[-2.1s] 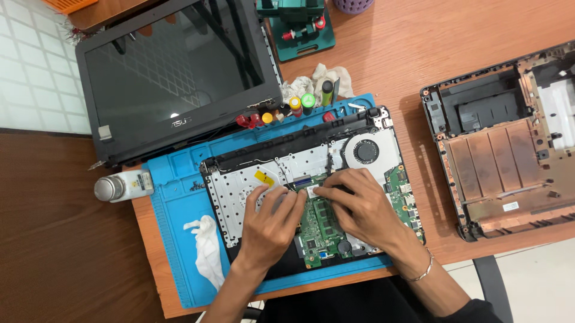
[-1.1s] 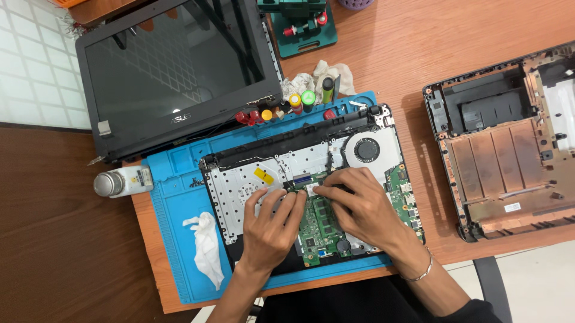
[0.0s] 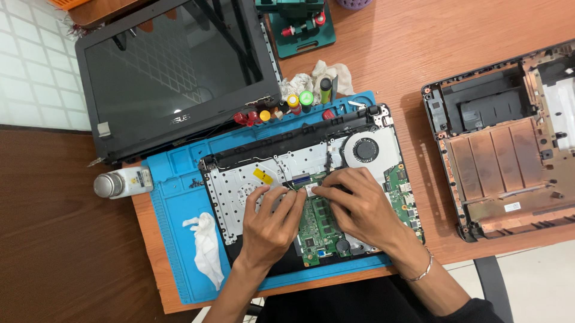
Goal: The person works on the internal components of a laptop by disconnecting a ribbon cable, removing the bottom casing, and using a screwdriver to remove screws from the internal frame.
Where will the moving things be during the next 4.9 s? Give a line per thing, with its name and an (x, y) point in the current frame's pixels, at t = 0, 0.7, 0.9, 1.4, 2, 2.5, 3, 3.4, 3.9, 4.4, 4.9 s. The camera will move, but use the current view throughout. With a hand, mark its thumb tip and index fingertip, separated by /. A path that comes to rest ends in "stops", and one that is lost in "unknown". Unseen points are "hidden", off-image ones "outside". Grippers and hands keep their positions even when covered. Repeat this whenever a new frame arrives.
left hand: (298, 202)/(302, 189) (295, 207)/(302, 190) (294, 206)/(302, 190) (301, 202)/(302, 191) (299, 203)/(302, 190) (295, 199)/(293, 188) (295, 196)/(297, 188) (291, 195)/(290, 187) (286, 195)/(295, 187) (286, 197)/(296, 187) (292, 198)/(296, 186)

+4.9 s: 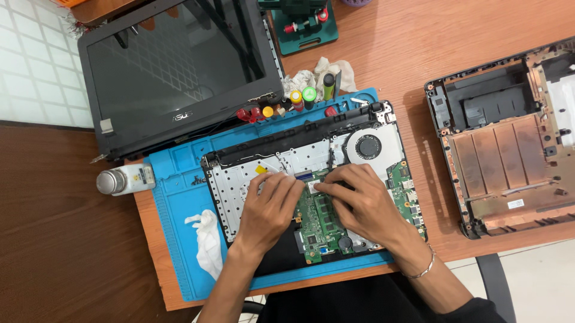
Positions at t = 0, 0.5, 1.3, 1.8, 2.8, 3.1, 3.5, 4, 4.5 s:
right hand: (335, 196)/(320, 187) (334, 196)/(319, 187) (335, 197)/(319, 187) (333, 196)/(319, 187) (331, 203)/(314, 189) (330, 205)/(313, 189) (328, 205)/(311, 188) stops

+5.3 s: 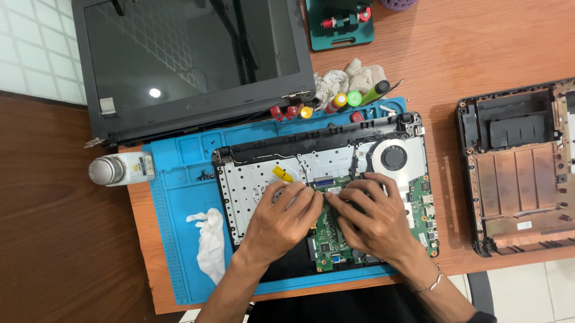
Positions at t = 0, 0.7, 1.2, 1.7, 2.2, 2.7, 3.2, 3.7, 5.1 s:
thin black antenna wire: (306, 181) (308, 181) (307, 180) (308, 181) (306, 177) (306, 172) (310, 178) (309, 173) (311, 167)
left hand: (313, 205)/(316, 195) (314, 208)/(320, 196) (314, 210)/(320, 195) (309, 210)/(321, 195) (311, 207)/(323, 195) (322, 203)/(328, 192) (320, 208)/(326, 194) (314, 201)/(325, 193) (330, 191)/(327, 188)
right hand: (339, 212)/(328, 194) (343, 210)/(331, 192) (347, 211)/(336, 199) (347, 210)/(336, 200) (347, 209)/(338, 200) (359, 201)/(351, 195) (361, 201)/(354, 197) (363, 203)/(354, 198) (369, 205)/(360, 201)

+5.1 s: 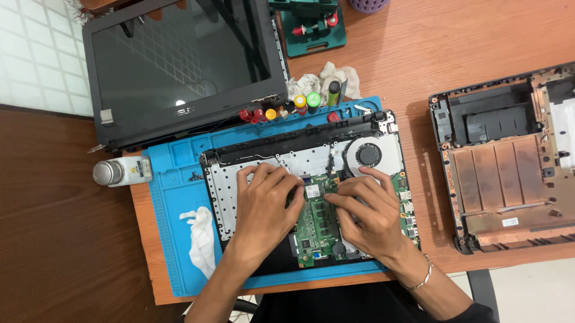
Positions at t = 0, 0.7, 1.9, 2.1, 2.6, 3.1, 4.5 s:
thin black antenna wire: (284, 167) (284, 165) (283, 166) (283, 165) (284, 173) (287, 185) (286, 187)
left hand: (302, 189)/(299, 187) (304, 189)/(300, 185) (305, 194)/(303, 184) (306, 197)/(304, 185) (291, 197)/(294, 184) (304, 217)/(304, 193) (291, 214)/(290, 193)
right hand: (340, 202)/(329, 198) (340, 202)/(331, 199) (344, 201)/(334, 198) (344, 201)/(334, 197) (344, 201)/(333, 196) (341, 202)/(331, 197) (323, 214)/(308, 195)

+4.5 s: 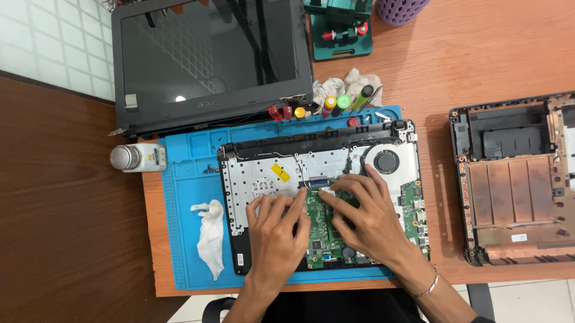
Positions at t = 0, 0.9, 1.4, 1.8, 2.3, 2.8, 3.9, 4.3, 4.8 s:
left hand: (304, 212)/(305, 191) (318, 219)/(321, 191) (308, 223)/(309, 199) (315, 223)/(317, 199) (322, 219)/(325, 196) (318, 203)/(315, 182) (323, 191)/(315, 192) (346, 181)/(346, 155) (325, 190)/(341, 167)
right hand: (335, 215)/(323, 194) (349, 204)/(341, 194) (351, 203)/(341, 191) (350, 208)/(339, 191) (358, 211)/(348, 195) (383, 199)/(381, 185) (385, 190)/(391, 184) (359, 177)/(366, 146) (362, 171)/(361, 143)

